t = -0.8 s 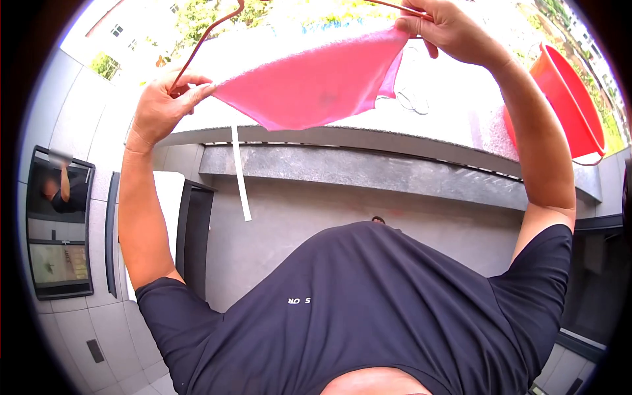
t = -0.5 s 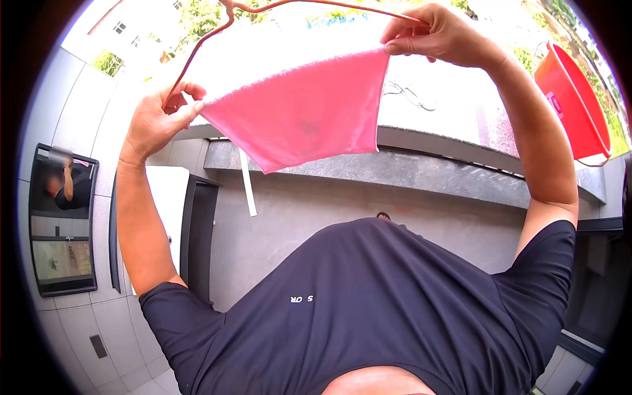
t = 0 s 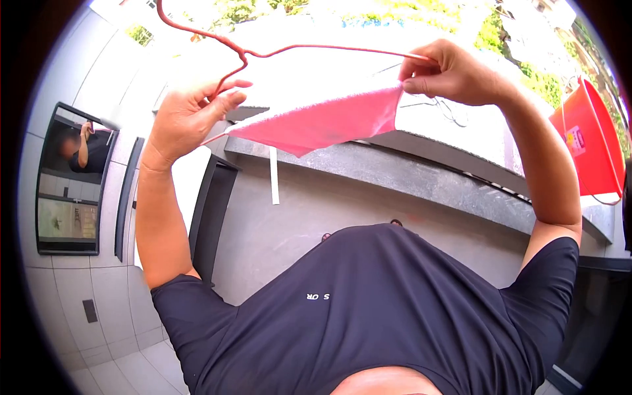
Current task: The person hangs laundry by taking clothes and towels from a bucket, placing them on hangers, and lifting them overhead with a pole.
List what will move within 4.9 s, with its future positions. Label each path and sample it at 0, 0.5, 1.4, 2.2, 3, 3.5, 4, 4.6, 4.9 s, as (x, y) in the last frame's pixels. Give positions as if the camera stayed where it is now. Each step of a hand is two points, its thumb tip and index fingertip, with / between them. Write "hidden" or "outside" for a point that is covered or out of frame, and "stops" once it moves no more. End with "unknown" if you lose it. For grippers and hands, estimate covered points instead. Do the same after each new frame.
pink towel: (321, 122) (219, 231) (171, 228) (204, 73) (235, 60) (70, 266) hidden hidden hidden
red clothes hanger: (272, 57) (167, 198) (115, 183) outside hidden hidden hidden hidden hidden
white forked clothes pole: (274, 176) (274, 176) (305, 71) (273, 79) outside hidden hidden hidden hidden
left hand: (238, 100)/(242, 87) (123, 232)/(120, 218) (88, 223)/(92, 214) unknown
right hand: (404, 88)/(406, 85) (288, 134)/(297, 140) (363, 157)/(365, 164) (387, 179)/(393, 182) (409, 172)/(413, 175) (411, 293)/(416, 279) (446, 312)/(451, 303) (536, 352)/(536, 346) (552, 376)/(552, 369)

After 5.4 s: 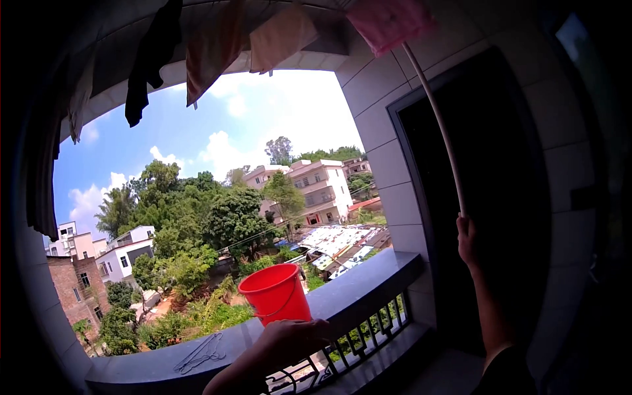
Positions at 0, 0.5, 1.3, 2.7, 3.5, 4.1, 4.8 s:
pink towel: (388, 22) (337, 17) (307, 14) hidden hidden hidden hidden
white forked clothes pole: (439, 120) (380, 58) (334, 43) (374, 264) (165, 394) outside (172, 385)
bunch of purple and white wire hangers: (200, 355) (200, 355) (200, 355) (200, 355) (200, 355) (200, 355) (206, 376)
left hand: (326, 344)/(328, 322) (264, 369)/(264, 352) outside outside (193, 391)/(200, 393) outside (190, 392)/outside
right hand: (460, 219)/(460, 216) (411, 99)/(412, 103) (358, 64)/(364, 69) (356, 371)/(362, 382) outside (204, 363)/(201, 354) (216, 380)/(216, 377)

